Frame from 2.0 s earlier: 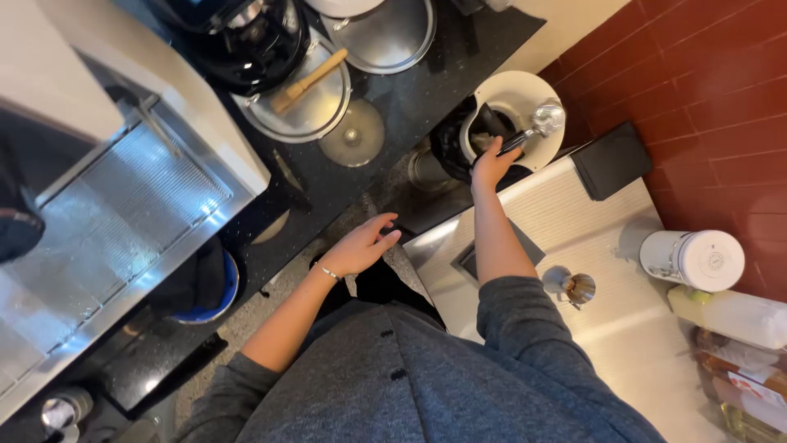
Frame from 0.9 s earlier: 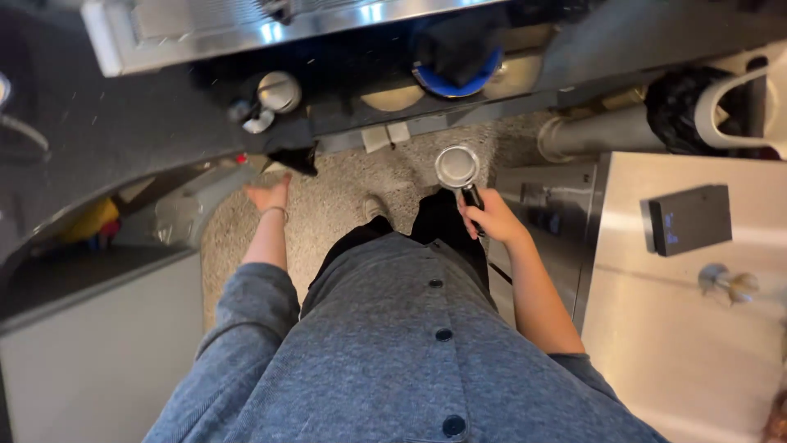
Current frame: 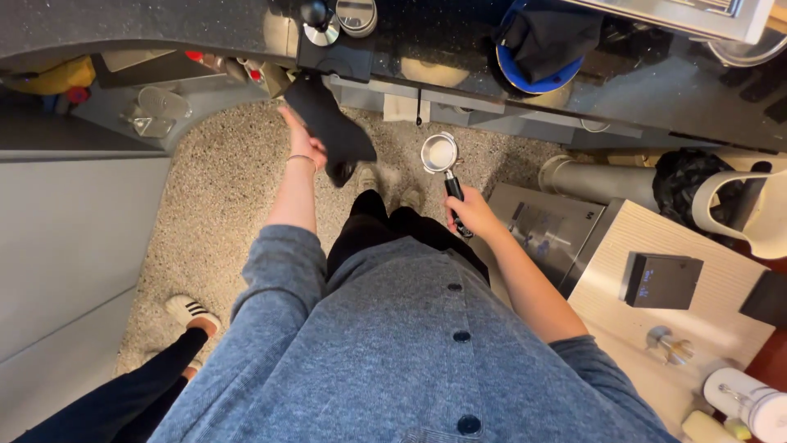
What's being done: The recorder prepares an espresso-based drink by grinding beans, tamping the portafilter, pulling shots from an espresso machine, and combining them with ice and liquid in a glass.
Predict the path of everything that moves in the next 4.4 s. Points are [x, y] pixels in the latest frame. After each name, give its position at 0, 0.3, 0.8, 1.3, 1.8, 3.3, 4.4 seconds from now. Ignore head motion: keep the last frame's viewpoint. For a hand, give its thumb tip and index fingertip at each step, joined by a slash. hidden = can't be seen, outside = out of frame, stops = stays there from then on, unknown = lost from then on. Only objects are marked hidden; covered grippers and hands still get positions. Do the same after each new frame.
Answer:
steel portafilter with black handle: [446, 171] [439, 171] [408, 155] [399, 150] [399, 138] [438, 141] [440, 144]
black cleaning cloth: [330, 126] [322, 105] [333, 111] [344, 106] [347, 104] [360, 111] [360, 112]
left hand: [272, 104]/[294, 112] [279, 96]/[308, 84] [318, 107]/[338, 105] [354, 123]/[352, 146] [372, 111]/[388, 126] [343, 116]/[358, 112] [372, 133]/[370, 142]
right hand: [444, 200]/[444, 201] [433, 201]/[434, 201] [408, 189]/[405, 188] [392, 183]/[395, 181] [397, 168]/[412, 159] [426, 170]/[426, 166] [428, 173]/[428, 169]

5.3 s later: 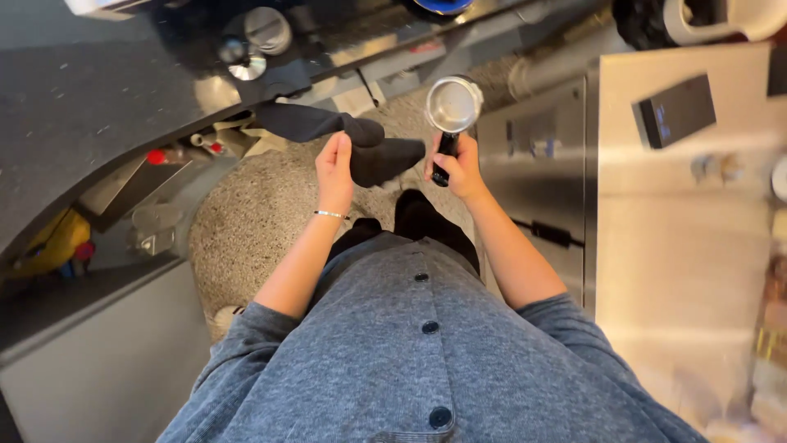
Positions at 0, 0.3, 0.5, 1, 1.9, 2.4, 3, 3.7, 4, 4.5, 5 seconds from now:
steel portafilter with black handle: [450, 127] [419, 149] [404, 149] [437, 147] [432, 144] [525, 143] [756, 188] outside outside stops
black cleaning cloth: [344, 135] [334, 125] [338, 128] [361, 167] [362, 115] [397, 143] [391, 54] stops
left hand: [347, 138]/[356, 138] [366, 136]/[371, 134] [389, 150]/[387, 133] [360, 143]/[363, 139] [399, 134]/[396, 134] [419, 144]/[417, 133] [637, 151]/[631, 144] [757, 35]/[723, 55] [771, 27]/[732, 52] [778, 28]/[735, 51] [783, 28]/[739, 51]
right hand: [437, 157]/[437, 147] [414, 182]/[414, 179] [397, 186]/[402, 182] [425, 179]/[421, 172] [422, 177]/[424, 169] [493, 174]/[505, 168] [706, 200]/[721, 200] [772, 119]/outside [772, 113]/outside stops

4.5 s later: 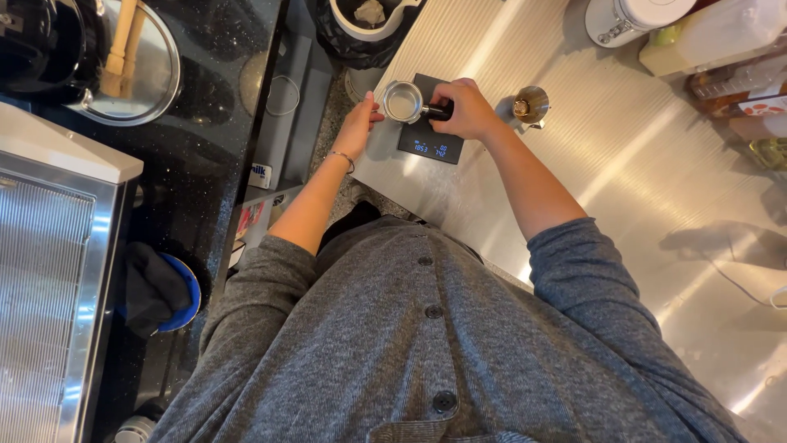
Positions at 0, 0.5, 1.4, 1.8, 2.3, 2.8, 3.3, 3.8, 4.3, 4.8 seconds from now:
steel portafilter with black handle: [418, 107] [417, 107] [435, 95] [435, 95] [435, 95] [435, 95] [435, 95] [400, 59] outside outside
left hand: [367, 93]/[379, 106] [368, 94]/[378, 107] [370, 95]/[376, 90] [368, 95]/[374, 89] [373, 101]/[369, 87] [397, 121]/[372, 95] [386, 130]/[366, 115] [296, 141]/[298, 121] outside outside
right hand: [433, 126]/[437, 109] [432, 127]/[437, 109] [455, 156]/[483, 93] [479, 135]/[509, 101] [457, 180]/[479, 145] [468, 177]/[483, 137] [473, 111]/[483, 82] [417, 75]/[420, 54] outside outside

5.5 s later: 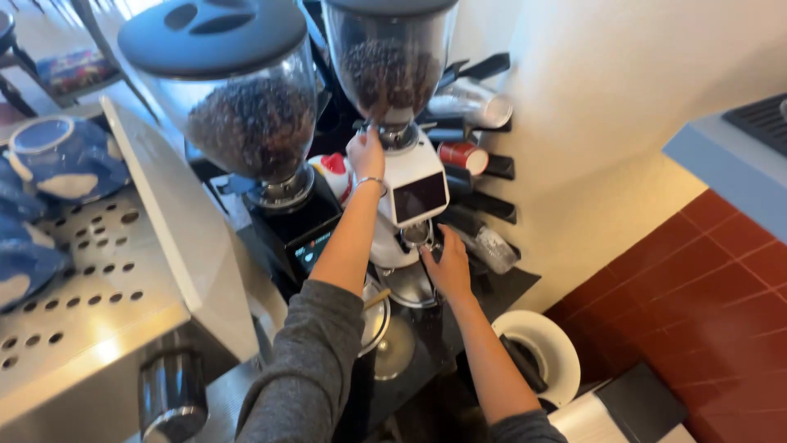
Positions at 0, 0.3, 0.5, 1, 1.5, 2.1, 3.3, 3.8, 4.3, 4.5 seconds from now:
steel portafilter with black handle: [422, 244] [395, 252] [395, 252] [395, 252] [395, 252] [395, 252] [395, 252] [395, 252] [395, 252] hidden
left hand: [372, 127]/[373, 141] [364, 128]/[366, 139] [366, 129]/[368, 142] [345, 127]/[350, 144] [403, 190]/[371, 155] [385, 190]/[366, 165] [401, 322]/[401, 308] outside outside unknown
right hand: [423, 246]/[442, 222] [392, 218]/[431, 176] [380, 216]/[414, 172] [396, 216]/[421, 170] [408, 206]/[423, 174] [419, 233]/[434, 218] [466, 401]/[478, 411] outside outside unknown

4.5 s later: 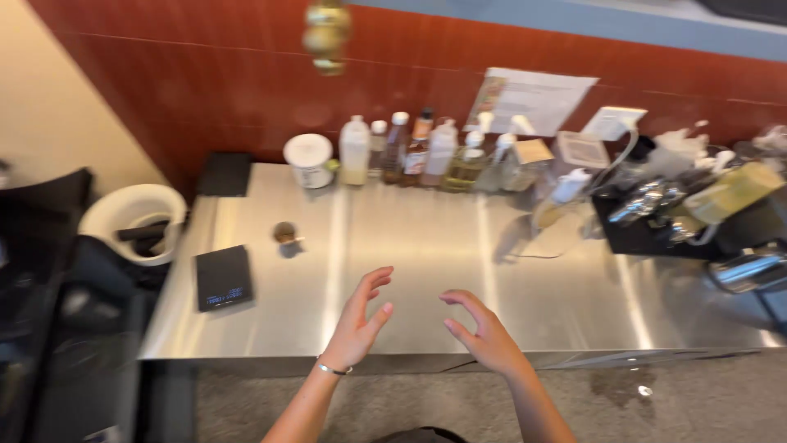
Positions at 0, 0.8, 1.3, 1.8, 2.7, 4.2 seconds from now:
clear drinking glass: hidden hidden outside outside outside [551, 228]
left hand: [394, 307]/[391, 270] [653, 226]/[662, 182] outside outside outside [556, 254]/[507, 221]
right hand: [445, 324]/[442, 298] [694, 229]/[703, 199] outside outside outside [584, 241]/[543, 210]

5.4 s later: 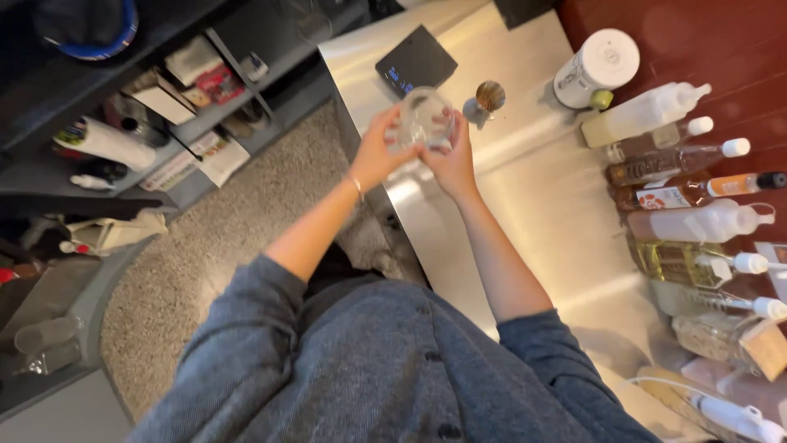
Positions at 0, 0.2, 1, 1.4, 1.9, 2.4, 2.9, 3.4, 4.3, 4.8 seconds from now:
clear drinking glass: [424, 121] [420, 66] [406, 41] [406, 41] [406, 41] [406, 41] [406, 41] [406, 41] hidden hidden
left hand: [419, 151]/[403, 104] [414, 99]/[405, 50] [364, 69]/[367, 22] [336, 95]/[335, 58] [289, 154]/[272, 125] [263, 133]/[249, 102] [245, 96]/[236, 64] [257, 38]/[239, 2] outside outside
right hand: [415, 146]/[446, 105] [411, 96]/[444, 58] [393, 106]/[441, 84] [419, 115]/[446, 108] [376, 140]/[386, 122] [351, 133]/[358, 118] [325, 110]/[325, 106] [315, 41]/[310, 38] outside outside

